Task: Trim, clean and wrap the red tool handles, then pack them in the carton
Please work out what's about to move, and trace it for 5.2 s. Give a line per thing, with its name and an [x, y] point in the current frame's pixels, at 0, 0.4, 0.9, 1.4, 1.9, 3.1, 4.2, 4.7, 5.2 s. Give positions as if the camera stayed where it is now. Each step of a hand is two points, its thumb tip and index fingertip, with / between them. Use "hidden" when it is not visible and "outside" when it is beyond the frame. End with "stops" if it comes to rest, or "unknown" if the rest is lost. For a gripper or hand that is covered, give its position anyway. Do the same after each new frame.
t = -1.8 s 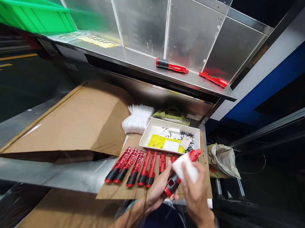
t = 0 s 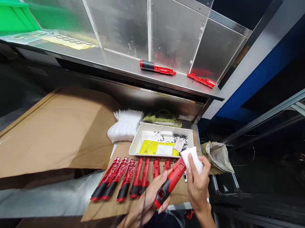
red and black tool handle: [173, 178] [174, 179] [176, 178] [174, 173] [173, 175] [170, 188] outside outside outside
white wiping cloth: [192, 160] [195, 160] [194, 154] [193, 157] [178, 174] [186, 176] outside outside outside
left hand: [171, 171]/[176, 174] [170, 173]/[178, 171] [171, 173]/[177, 172] [168, 172]/[178, 172] [171, 171]/[176, 173] [162, 170]/[177, 185] [164, 210]/[172, 198] [165, 213]/[173, 206] [165, 202]/[171, 223]
right hand: [194, 165]/[192, 152] [193, 169]/[189, 156] [192, 168]/[189, 155] [191, 170]/[190, 156] [184, 178]/[181, 164] [190, 186]/[186, 170] outside outside outside

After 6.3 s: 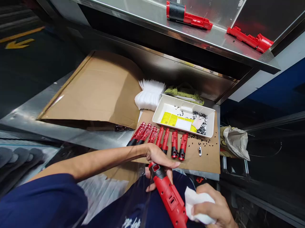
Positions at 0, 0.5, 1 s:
red and black tool handle: [169, 196] [166, 190] [164, 187]
white wiping cloth: [199, 205] [202, 181] [204, 165]
left hand: [178, 169]/[182, 167] [174, 150]/[177, 151] [164, 157]/[172, 164]

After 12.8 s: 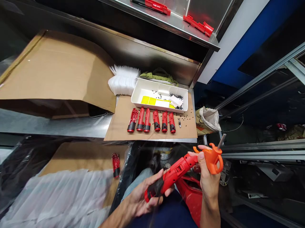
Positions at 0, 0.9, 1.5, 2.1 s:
red and black tool handle: [172, 176] [175, 180] [174, 182] [176, 178]
orange air blow gun: [213, 157] [219, 161] [218, 163] [209, 156]
left hand: [163, 169]/[166, 195] [166, 172]/[172, 198] [164, 177]/[177, 175] [167, 178]/[181, 171]

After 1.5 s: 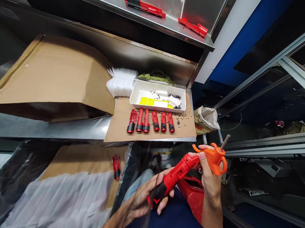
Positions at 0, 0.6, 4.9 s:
red and black tool handle: [132, 121] [132, 121] [175, 160]
orange air blow gun: [215, 158] [207, 152] [190, 186]
left hand: [163, 174]/[176, 171] [167, 175]/[181, 168] [176, 153]/[178, 156]
right hand: [199, 153]/[200, 148] [194, 145]/[195, 142] [199, 190]/[198, 176]

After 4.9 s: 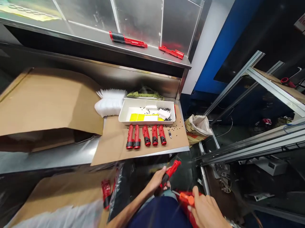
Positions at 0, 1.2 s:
orange air blow gun: [187, 199] [189, 184]
left hand: [169, 165]/[173, 168] [166, 171]/[170, 179]
right hand: [196, 202]/[194, 187] [198, 188]/[196, 181]

